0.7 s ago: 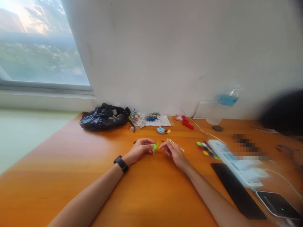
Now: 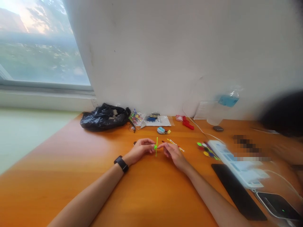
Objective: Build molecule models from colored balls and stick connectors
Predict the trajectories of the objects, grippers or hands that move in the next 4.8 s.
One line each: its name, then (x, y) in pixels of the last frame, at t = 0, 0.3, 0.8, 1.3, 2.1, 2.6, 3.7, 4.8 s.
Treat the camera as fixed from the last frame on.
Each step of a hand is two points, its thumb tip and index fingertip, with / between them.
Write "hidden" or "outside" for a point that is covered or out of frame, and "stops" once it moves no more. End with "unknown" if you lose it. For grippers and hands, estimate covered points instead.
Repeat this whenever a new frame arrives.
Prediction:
green arrow spinner: (156, 148) (156, 148) (155, 147) (156, 149) (164, 140) (167, 140) (157, 170) (157, 170)
left hand: (156, 146)/(155, 145) (157, 146)/(155, 146) (157, 146)/(155, 146) (157, 146)/(155, 146) (155, 142)/(151, 150) (143, 135)/(140, 144) (151, 142)/(147, 150) (151, 145)/(151, 145)
right hand: (165, 143)/(158, 149) (165, 145)/(159, 139) (168, 141)/(169, 154) (159, 149)/(159, 152) (165, 144)/(166, 149) (169, 145)/(170, 150) (167, 142)/(166, 145) (169, 148)/(169, 150)

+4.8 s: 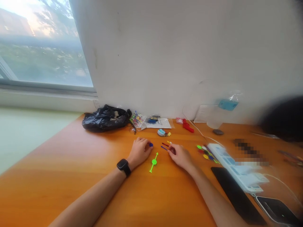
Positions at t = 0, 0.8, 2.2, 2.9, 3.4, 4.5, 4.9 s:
blue arrow stick: (165, 148) (158, 159) (159, 151) (161, 151) hidden hidden hidden
left hand: (151, 147)/(151, 147) (151, 146)/(152, 144) (152, 147)/(156, 145) (157, 151)/(161, 151) stops
right hand: (169, 151)/(170, 153) (163, 158)/(162, 159) (161, 152)/(161, 153) (160, 153)/(159, 154) stops

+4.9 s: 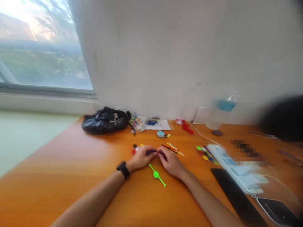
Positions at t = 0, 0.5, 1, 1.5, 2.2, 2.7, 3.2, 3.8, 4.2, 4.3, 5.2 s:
blue round disc: hidden (155, 153) (155, 151) (156, 150) (155, 150) (156, 153) (156, 153) (156, 152) (157, 153) (157, 156) (153, 172)
blue arrow stick: hidden (157, 153) (156, 152) (156, 151) (157, 150) (157, 153) (158, 154) (157, 153) (158, 155) (159, 161) (154, 171)
left hand: (158, 153)/(159, 154) (157, 151)/(158, 154) (159, 151)/(156, 153) (158, 149)/(156, 151) (157, 148)/(156, 150) (158, 150)/(156, 152) (158, 151)/(155, 153) (158, 150)/(156, 152) (158, 152)/(157, 152) (157, 151)/(156, 152) (147, 143)/(147, 147)
right hand: (159, 154)/(157, 155) (160, 153)/(158, 154) (162, 148)/(159, 147) (161, 148)/(157, 150) (164, 145)/(164, 158) (166, 145)/(166, 156) (166, 147)/(168, 159) (158, 153)/(157, 153) (157, 156)/(156, 156) (156, 160)/(157, 160) (159, 156)/(158, 156)

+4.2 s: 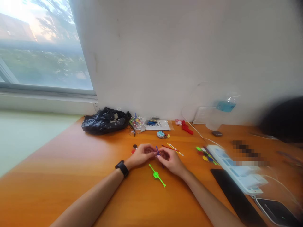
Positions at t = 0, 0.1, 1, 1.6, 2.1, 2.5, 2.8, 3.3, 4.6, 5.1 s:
blue round disc: (157, 153) (157, 157) (153, 172) stops
blue arrow stick: (158, 155) (159, 161) (154, 172) stops
yellow round disc: hidden hidden hidden (146, 146) (148, 147) (150, 147) (150, 147) (148, 146) (153, 151) (155, 153)
yellow arrow stick: (175, 149) (175, 149) (175, 149) hidden hidden hidden hidden (168, 146) (162, 153) (162, 152)
left hand: (158, 153)/(157, 153) (157, 151)/(156, 152) (148, 143)/(147, 147) (145, 153)/(150, 147) (148, 148)/(149, 147) (150, 149)/(150, 148) (149, 149)/(150, 149) (149, 148)/(148, 147) (154, 153)/(154, 150) (155, 155)/(155, 152)
right hand: (157, 156)/(156, 156) (157, 160)/(157, 160) (160, 156)/(158, 156) (168, 150)/(165, 149) (170, 150)/(165, 149) (169, 151)/(167, 149) (172, 151)/(168, 149) (174, 151)/(170, 149) (165, 154)/(161, 152) (164, 152)/(164, 154)

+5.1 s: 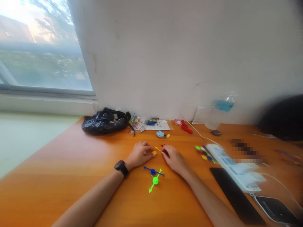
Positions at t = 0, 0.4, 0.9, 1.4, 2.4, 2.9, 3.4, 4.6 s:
yellow round disc: (154, 153) (156, 158) stops
yellow arrow stick: (162, 152) (162, 150) (156, 150) (156, 156) stops
left hand: (155, 155)/(154, 151) (157, 160)/(156, 156) (144, 150)/(150, 150) (148, 149)/(150, 146) (156, 156)/(155, 157) (157, 157)/(156, 159) (156, 158)/(155, 159) (148, 144)/(146, 151)
right hand: (164, 151)/(163, 153) (163, 149)/(162, 151) (160, 151)/(158, 151) (158, 154)/(156, 153) (157, 155)/(157, 156) (157, 155)/(159, 157) (157, 156)/(160, 158) unknown

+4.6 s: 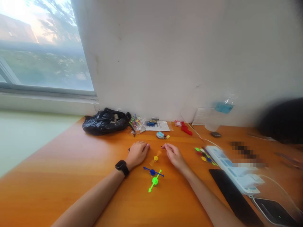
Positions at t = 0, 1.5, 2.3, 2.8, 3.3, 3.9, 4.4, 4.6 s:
green arrow spinner: (155, 180) (155, 180) (155, 180) (155, 180) (155, 180) (155, 180) (154, 170) (154, 170)
blue arrow stick: (153, 172) (153, 172) (153, 172) (153, 172) (153, 172) (153, 172) (152, 165) (152, 165)
yellow round disc: (156, 158) (156, 158) (156, 158) (156, 158) (155, 159) (154, 165) stops
yellow arrow stick: (156, 157) (155, 158) (156, 158) (156, 157) (154, 158) (153, 165) stops

